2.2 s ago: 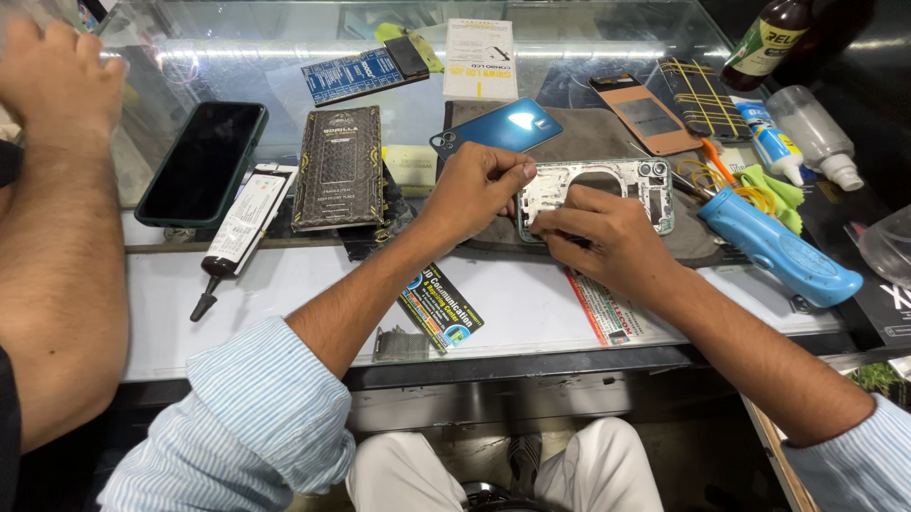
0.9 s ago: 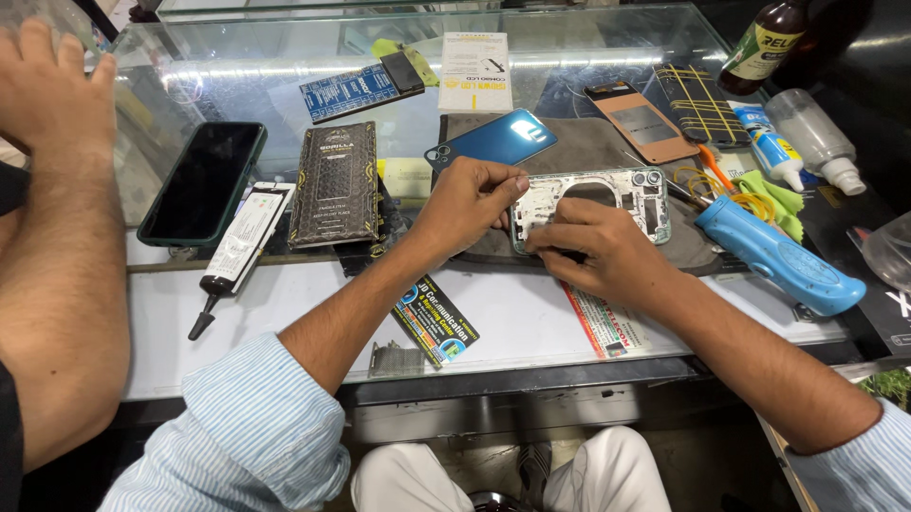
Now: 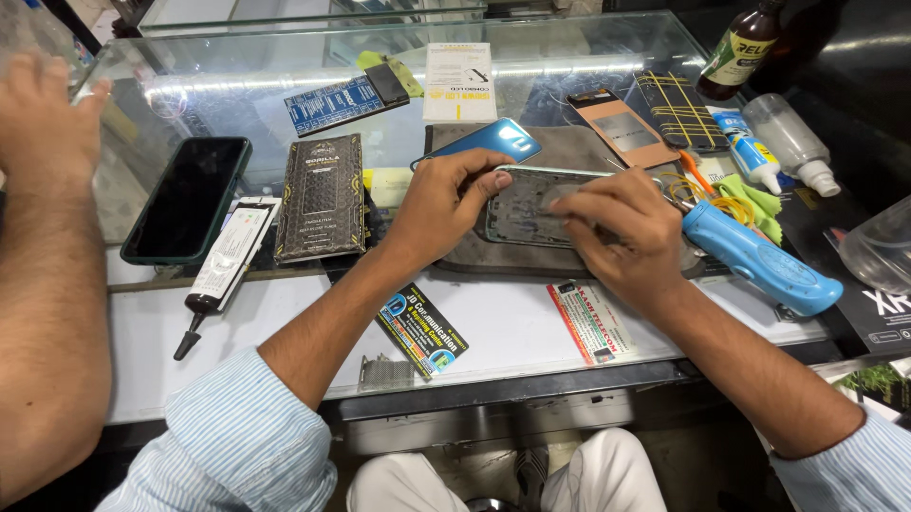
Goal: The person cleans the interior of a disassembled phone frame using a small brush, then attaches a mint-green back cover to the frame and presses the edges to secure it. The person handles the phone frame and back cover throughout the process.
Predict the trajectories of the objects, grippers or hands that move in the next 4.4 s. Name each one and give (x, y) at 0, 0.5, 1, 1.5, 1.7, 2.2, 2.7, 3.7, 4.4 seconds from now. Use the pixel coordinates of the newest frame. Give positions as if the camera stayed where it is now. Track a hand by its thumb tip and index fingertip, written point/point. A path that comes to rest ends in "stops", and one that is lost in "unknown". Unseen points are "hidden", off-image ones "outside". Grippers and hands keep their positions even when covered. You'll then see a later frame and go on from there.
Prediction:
left hand: (508, 180)/(511, 167) (510, 180)/(512, 166) (511, 174)/(510, 164) (503, 173)/(503, 172) (503, 176)/(501, 179) (506, 184)/(505, 193) stops
right hand: (566, 218)/(560, 205) (555, 259)/(546, 242) (542, 267)/(530, 243) (542, 255)/(525, 241) (534, 260)/(519, 244) (535, 263)/(524, 246) (530, 270)/(516, 251) (526, 269)/(512, 250) (520, 271)/(505, 255)

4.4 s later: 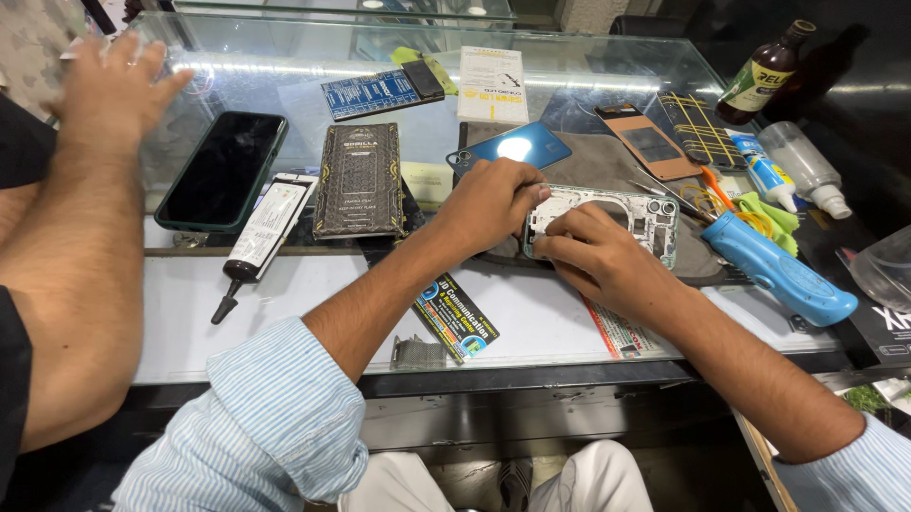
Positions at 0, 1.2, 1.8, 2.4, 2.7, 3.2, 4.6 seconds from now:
mint-green phone frame: (601, 226) (603, 238) (615, 240) (627, 233) (617, 171) (657, 353) (548, 356)
blue handheld rotary tool: (779, 269) (779, 269) (779, 269) (799, 281) (771, 267) (838, 310) (731, 271)
left hand: (547, 189)/(543, 192) (574, 225)/(563, 190) (586, 240)/(570, 234) (596, 286)/(593, 193) (647, 262)/(551, 215) (640, 436)/(617, 348) (543, 400)/(534, 358)
right hand: (552, 268)/(539, 251) (678, 306)/(667, 287) (662, 309)/(659, 296) (738, 271)/(777, 243) (725, 272)/(767, 230) outside/(860, 247) (684, 272)/(705, 213)

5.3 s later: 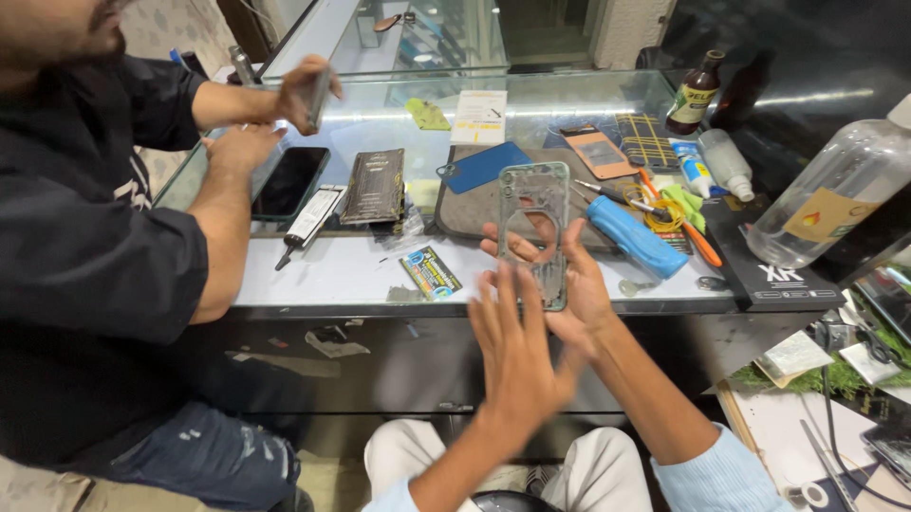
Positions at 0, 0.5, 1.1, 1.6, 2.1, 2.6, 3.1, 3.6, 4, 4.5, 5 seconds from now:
mint-green phone frame: (532, 236) (558, 225) (566, 252) (553, 278) (587, 287) (529, 262) (530, 269) (537, 266) (509, 268) (486, 212) (516, 214)
left hand: (592, 343)/(519, 276) (639, 347)/(582, 221) (666, 448)/(641, 320) (634, 347)/(557, 226) (558, 396)/(536, 363) (500, 334)/(501, 313) (496, 333)/(495, 313) (505, 346)/(502, 318) (479, 340)/(477, 321) (430, 206)/(440, 216) (494, 215)/(474, 189)
right hand: (583, 222)/(523, 206) (604, 227)/(547, 199) (634, 216)/(544, 174) (625, 271)/(548, 238) (660, 264)/(583, 233) (534, 302)/(546, 247) (525, 314)/(547, 261) (531, 310)/(546, 261) (501, 324)/(518, 268) (674, 330)/(686, 294) (705, 258)/(706, 244)

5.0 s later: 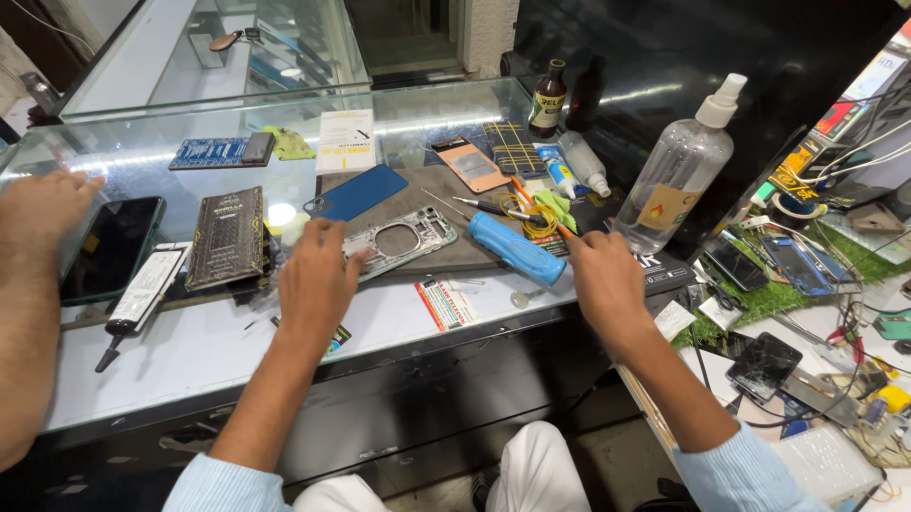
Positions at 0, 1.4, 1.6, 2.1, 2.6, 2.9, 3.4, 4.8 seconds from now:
orange toothbrush: (552, 220) (803, 109) (790, 108) (786, 121) (784, 127) (841, 116) (464, 281) (387, 262)
left hand: (368, 251)/(340, 227) (497, 234)/(500, 198) (687, 187)/(688, 95) (702, 182)/(714, 74) (714, 125)/(712, 85) (710, 159)/(714, 45) (355, 290)/(320, 238) (351, 290)/(287, 224)
right hand: (575, 259)/(573, 246) (838, 132)/(834, 115) (819, 125)/(818, 115) (826, 135)/(815, 118) (826, 145)/(814, 128) (876, 148)/(880, 117) (494, 311)/(484, 285) (387, 280)/(383, 269)

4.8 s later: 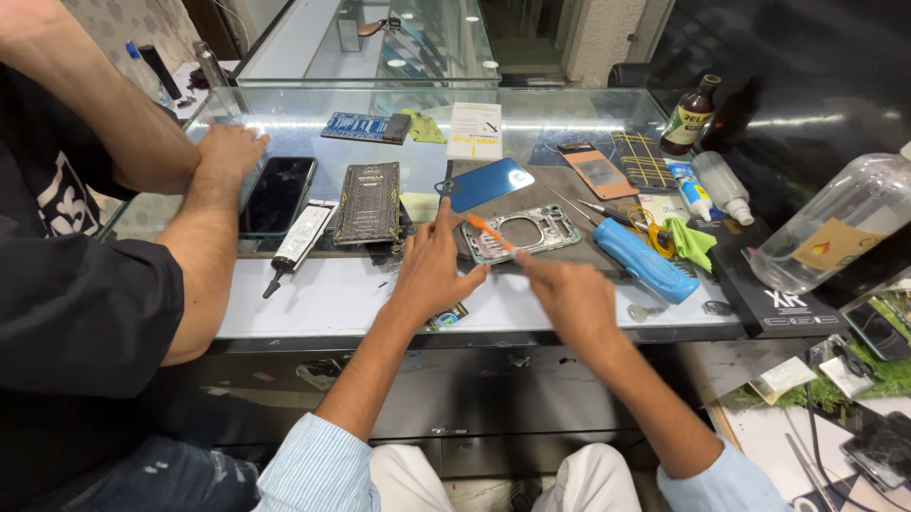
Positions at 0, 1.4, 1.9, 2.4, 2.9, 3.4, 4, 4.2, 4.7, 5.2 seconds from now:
orange toothbrush: (518, 253) (560, 291) (605, 272) (587, 276) (599, 267) (573, 250) (590, 271) (574, 239) (569, 240) (572, 254)
left hand: (485, 273)/(439, 200) (483, 271)/(446, 201) (482, 268)/(450, 203) (485, 264)/(453, 203) (507, 263)/(473, 202) (513, 260)/(486, 201) (514, 262)/(487, 206) (515, 261)/(486, 205) (515, 261)/(485, 201) (515, 262)/(487, 198)
right hand: (525, 270)/(520, 258) (569, 314)/(560, 282) (596, 306)/(597, 296) (591, 301)/(592, 294) (610, 300)/(612, 273) (586, 276)/(581, 254) (600, 299)/(596, 272) (580, 269)/(576, 243) (575, 264)/(574, 240) (581, 285)/(577, 257)

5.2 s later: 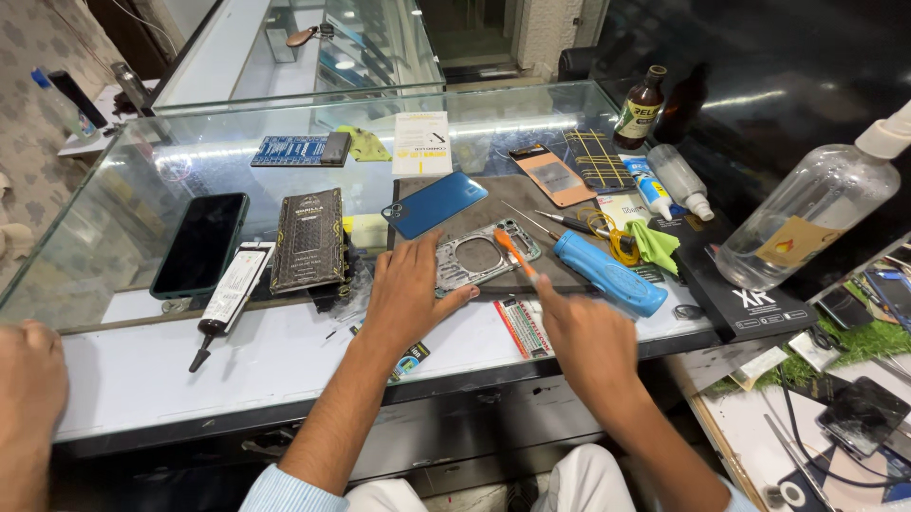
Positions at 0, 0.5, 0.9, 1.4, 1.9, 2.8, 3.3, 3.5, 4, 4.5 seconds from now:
orange toothbrush: (535, 279) (529, 284) (535, 279) (527, 259) (532, 259) (519, 264) (498, 284) (483, 290) (480, 302) (472, 303)
left hand: (476, 296)/(437, 230) (474, 297)/(432, 233) (474, 292)/(414, 219) (476, 301)/(411, 219) (468, 303)/(414, 224) (466, 300)/(415, 223) (468, 298)/(417, 221) (465, 296)/(416, 222) (460, 299)/(417, 226) (458, 301)/(412, 223)
right hand: (549, 311)/(541, 281) (543, 316)/(534, 275) (544, 303)/(540, 283) (533, 284)/(528, 268) (534, 281)/(532, 266) (527, 290)/(523, 269) (503, 306)/(505, 286) (491, 319)/(481, 283) (494, 332)/(483, 306) (492, 329)/(481, 304)

